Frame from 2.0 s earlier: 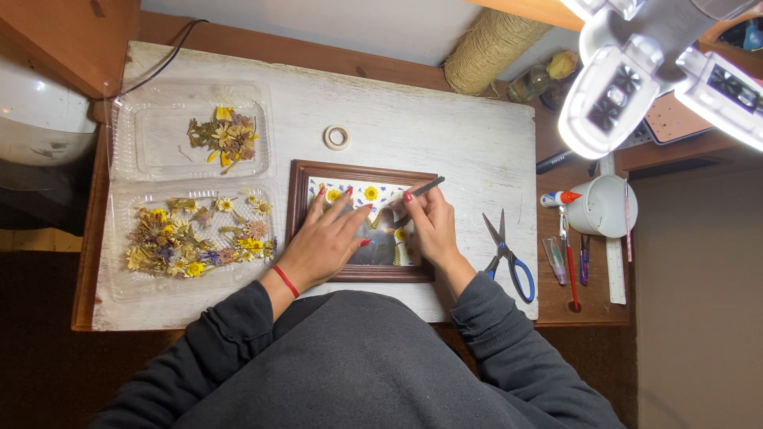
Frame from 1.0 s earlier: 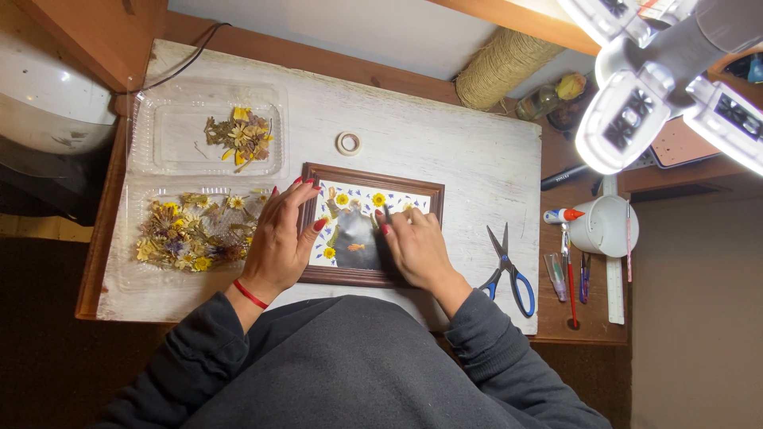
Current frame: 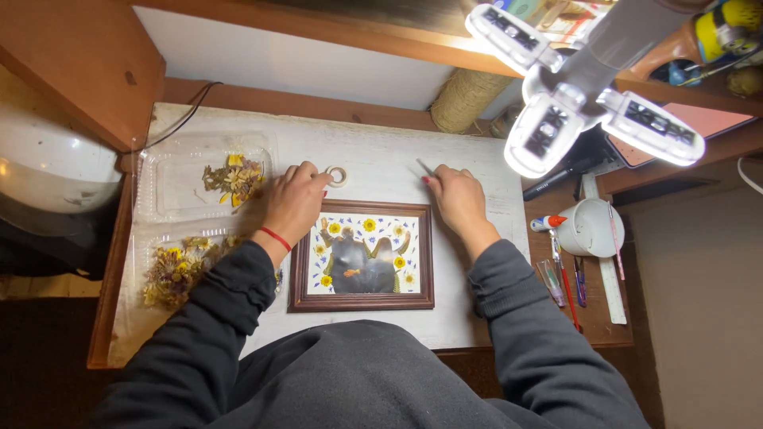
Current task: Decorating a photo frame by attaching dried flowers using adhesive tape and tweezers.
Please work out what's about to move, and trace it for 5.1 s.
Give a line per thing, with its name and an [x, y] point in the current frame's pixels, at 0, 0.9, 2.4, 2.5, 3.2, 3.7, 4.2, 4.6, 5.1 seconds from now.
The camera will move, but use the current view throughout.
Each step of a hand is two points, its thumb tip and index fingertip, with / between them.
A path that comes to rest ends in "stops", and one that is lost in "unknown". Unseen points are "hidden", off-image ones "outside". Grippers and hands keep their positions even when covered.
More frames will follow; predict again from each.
curved metal tweezers: [428, 170] [423, 189] stops
small roll of white tape: [336, 176] [349, 183] [361, 336] [362, 338] [361, 332] [359, 333] [363, 332] [369, 335] [374, 337]
left hand: [323, 189]/[328, 183] [343, 195]/[344, 177] [364, 352]/[361, 341] [365, 352]/[364, 340] [365, 349]/[368, 305] [368, 347]/[364, 304] [362, 344]/[368, 318] [371, 351]/[376, 321] [374, 350]/[383, 315]
right hand: [427, 179]/[437, 181] [410, 200]/[409, 195] [374, 341]/[374, 325] [378, 336]/[377, 327] [375, 330]/[381, 326] [373, 331]/[375, 322] [372, 328]/[381, 323] [409, 308]/[406, 301] [494, 318]/[512, 291]

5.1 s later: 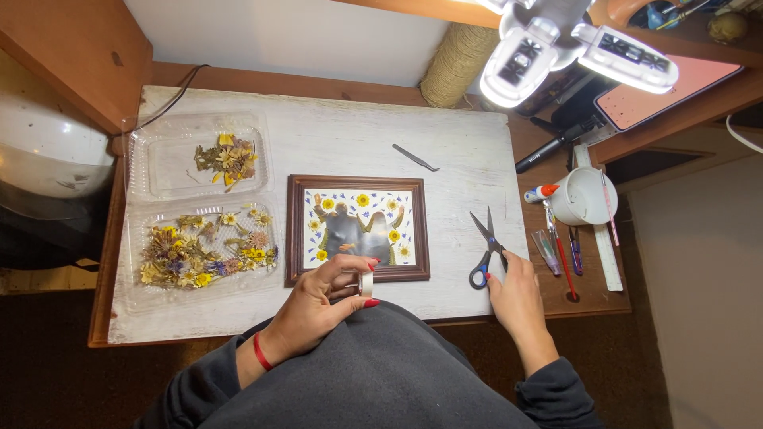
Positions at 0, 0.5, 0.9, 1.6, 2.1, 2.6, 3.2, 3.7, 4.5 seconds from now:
small roll of white tape: [365, 282] [366, 283] [366, 284] [363, 287] [365, 290] [367, 292] [366, 292] [362, 287] [321, 153]
blue and black scissors: [494, 244] [495, 245] [489, 264] [422, 283] [419, 280] [415, 281] [413, 279] [411, 282] [499, 233]
left hand: [368, 301]/[376, 267] [367, 301]/[374, 268] [368, 301]/[375, 272] [364, 303]/[372, 275] [367, 307]/[374, 276] [369, 309]/[376, 279] [369, 308]/[376, 282] [365, 304]/[372, 271] [330, 165]/[322, 133]
right hand: [489, 278]/[507, 252] [486, 273]/[517, 245] [483, 296]/[482, 246] [456, 314]/[432, 264] [451, 315]/[428, 266] [451, 314]/[424, 264] [448, 314]/[423, 264] [443, 326]/[420, 276] [502, 265]/[512, 237]

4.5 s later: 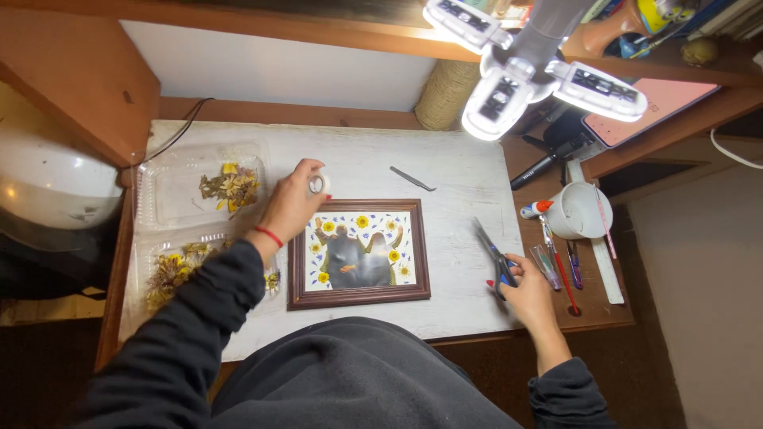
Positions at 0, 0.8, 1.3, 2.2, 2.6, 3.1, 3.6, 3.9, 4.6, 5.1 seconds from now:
tiny cut piece of tape: hidden hidden [358, 223] [359, 259] [353, 267] [363, 271] [361, 275] [364, 273] [350, 263] [332, 265]
left hand: [328, 194]/[319, 164] [332, 181]/[330, 150] [342, 242]/[355, 230] [345, 281]/[356, 258] [344, 278]/[358, 259] [336, 273]/[366, 272] [333, 292]/[364, 279] [335, 293]/[365, 278] [332, 288]/[354, 262] [319, 284]/[333, 265]
right hand: [500, 285]/[508, 257] [492, 289]/[499, 258] [408, 256]/[397, 256] [374, 267]/[358, 267] [371, 271]/[355, 268] [371, 286]/[381, 269] [372, 292]/[376, 275] [375, 282]/[392, 270] [416, 261]/[440, 254] [459, 256]/[472, 254]

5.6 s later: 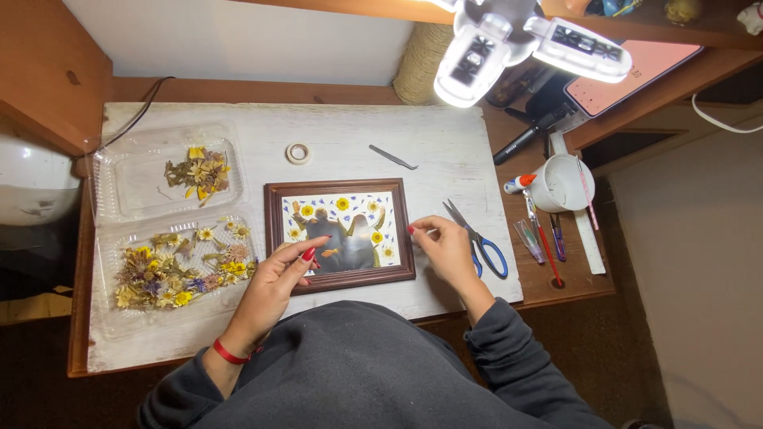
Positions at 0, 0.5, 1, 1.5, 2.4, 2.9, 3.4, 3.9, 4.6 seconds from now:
curved metal tweezers: [392, 157] [392, 157] [378, 160] [392, 146] [386, 182] [375, 185] [381, 176] [383, 144] [370, 177]
tiny cut piece of tape: [325, 238] [311, 233] [301, 229] [300, 225] hidden hidden hidden hidden [327, 186]
left hand: [309, 260]/[325, 240] [269, 245]/[308, 235] [246, 234]/[306, 232] [255, 239]/[302, 228] [358, 261]/[353, 217] [358, 261]/[353, 215] [355, 261]/[350, 216] [333, 252]/[327, 209] [263, 205]/[319, 187]
right hand: [415, 232]/[412, 226] [392, 167]/[393, 162] [381, 162]/[388, 153] [400, 151]/[402, 144] [380, 192]/[382, 186] [370, 196]/[375, 189] [375, 187]/[379, 182] [382, 153]/[386, 146] [364, 185]/[364, 180]

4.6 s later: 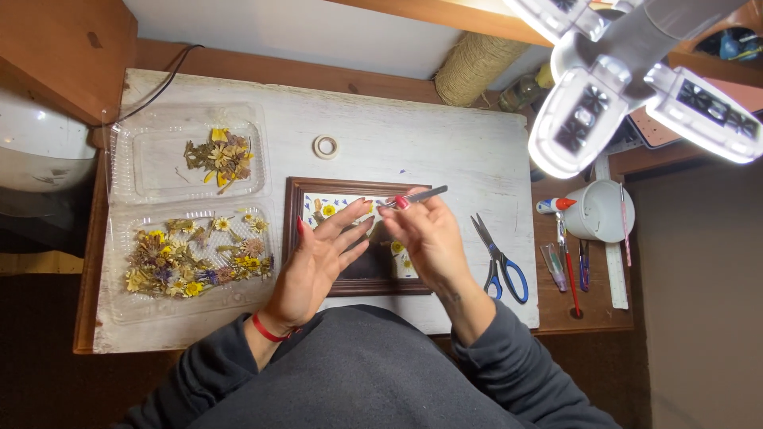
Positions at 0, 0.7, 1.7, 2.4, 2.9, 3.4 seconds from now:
curved metal tweezers: [415, 197] [417, 207] [417, 216] stops
tiny cut piece of tape: [371, 206] [376, 219] [385, 219] hidden hidden hidden
left hand: [303, 224]/[360, 202] [303, 231]/[368, 218] [363, 255]/[365, 231] [375, 257]/[375, 227] stops
right hand: [406, 202]/[404, 195] [398, 214]/[400, 205] [402, 219]/[411, 218] stops

